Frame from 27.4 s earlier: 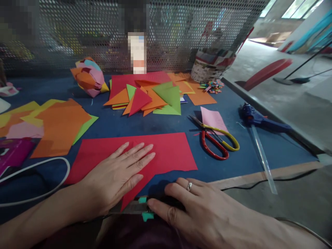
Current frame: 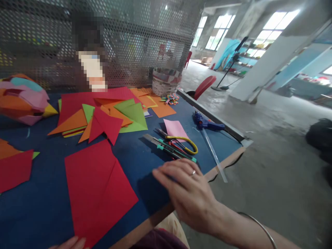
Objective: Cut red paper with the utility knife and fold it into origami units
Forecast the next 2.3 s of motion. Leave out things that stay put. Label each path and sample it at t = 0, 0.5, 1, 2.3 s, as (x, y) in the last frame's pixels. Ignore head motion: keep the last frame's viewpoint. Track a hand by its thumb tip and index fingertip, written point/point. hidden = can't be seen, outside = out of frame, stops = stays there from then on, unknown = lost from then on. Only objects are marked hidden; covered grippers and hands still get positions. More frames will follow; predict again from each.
green and black utility knife: (171, 150) (166, 158) (174, 183) (172, 183)
creased red paper sheet: (99, 188) (99, 186) (99, 183) (107, 185)
right hand: (168, 183)/(153, 173) (175, 166)/(167, 150) (185, 189)/(175, 172) (181, 189)/(171, 172)

